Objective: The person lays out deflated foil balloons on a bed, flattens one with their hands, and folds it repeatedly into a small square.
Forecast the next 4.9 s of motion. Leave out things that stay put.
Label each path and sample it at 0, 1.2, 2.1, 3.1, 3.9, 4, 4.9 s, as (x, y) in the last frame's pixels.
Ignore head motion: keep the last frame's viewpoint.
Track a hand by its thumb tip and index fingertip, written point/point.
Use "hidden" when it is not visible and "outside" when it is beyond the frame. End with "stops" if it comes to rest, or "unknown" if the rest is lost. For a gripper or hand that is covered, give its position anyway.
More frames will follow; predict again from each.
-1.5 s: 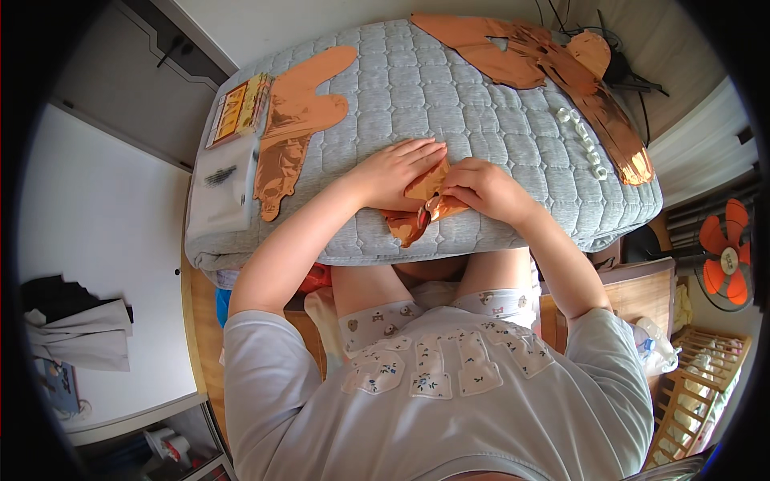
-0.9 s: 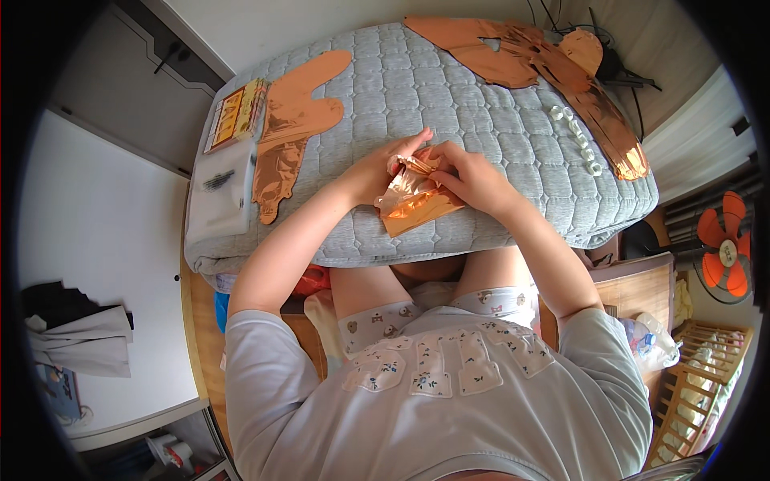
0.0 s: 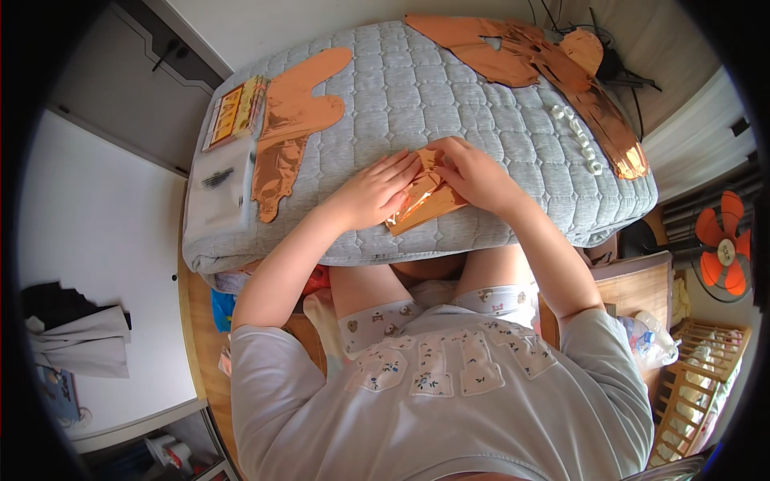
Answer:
copper foil balloon: (421, 192) (425, 186) (429, 187) (440, 180) (435, 181) (433, 181) (429, 181)
left hand: (403, 195)/(417, 161) (412, 196)/(409, 161) (432, 168)/(442, 134) (433, 171)/(443, 140) (429, 171)/(434, 139) (427, 171)/(428, 138) (394, 215)/(424, 161)
right hand: (440, 169)/(433, 150) (440, 188)/(435, 170) (439, 177)/(438, 163) (466, 186)/(459, 144) (447, 183)/(444, 178) (444, 178)/(440, 172) (440, 174)/(436, 170)

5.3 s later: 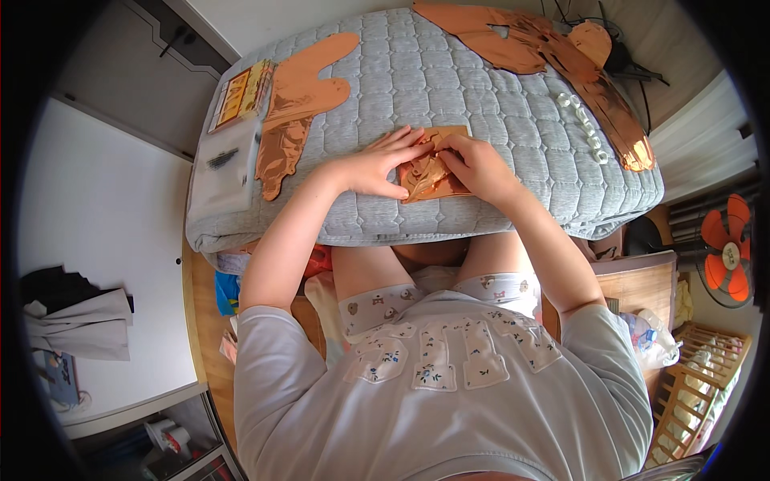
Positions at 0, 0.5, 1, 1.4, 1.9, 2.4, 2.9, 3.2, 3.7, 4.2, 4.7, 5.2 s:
left hand: (403, 196)/(428, 143) (405, 196)/(427, 142) (425, 228)/(435, 178) (424, 224)/(435, 180) (413, 201)/(430, 172) (423, 153)/(439, 127) (427, 158)/(441, 132) (420, 159)/(440, 132) (413, 166)/(436, 138) (411, 172)/(433, 140) (426, 164)/(446, 139) (309, 103)/(329, 92)
right hand: (443, 154)/(442, 148) (444, 155)/(442, 150) (444, 155)/(442, 151) (460, 159)/(453, 139) (454, 194)/(450, 165) (422, 191)/(426, 181) (432, 182)/(432, 173) (433, 193)/(430, 179) (429, 201)/(429, 179) (424, 221)/(425, 185) (444, 214)/(438, 188) (450, 203)/(442, 190)

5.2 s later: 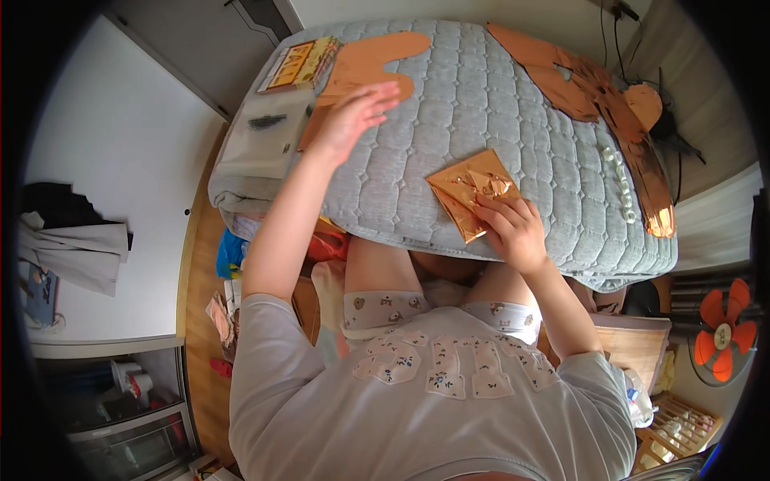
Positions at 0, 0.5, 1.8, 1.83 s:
left hand: (377, 91)/(397, 86) (439, 227)/(458, 197) (445, 177)/(439, 152) (447, 178)/(440, 151)
right hand: (484, 225)/(482, 210) (482, 223)/(480, 206) (472, 207)/(471, 184) (473, 206)/(471, 183)

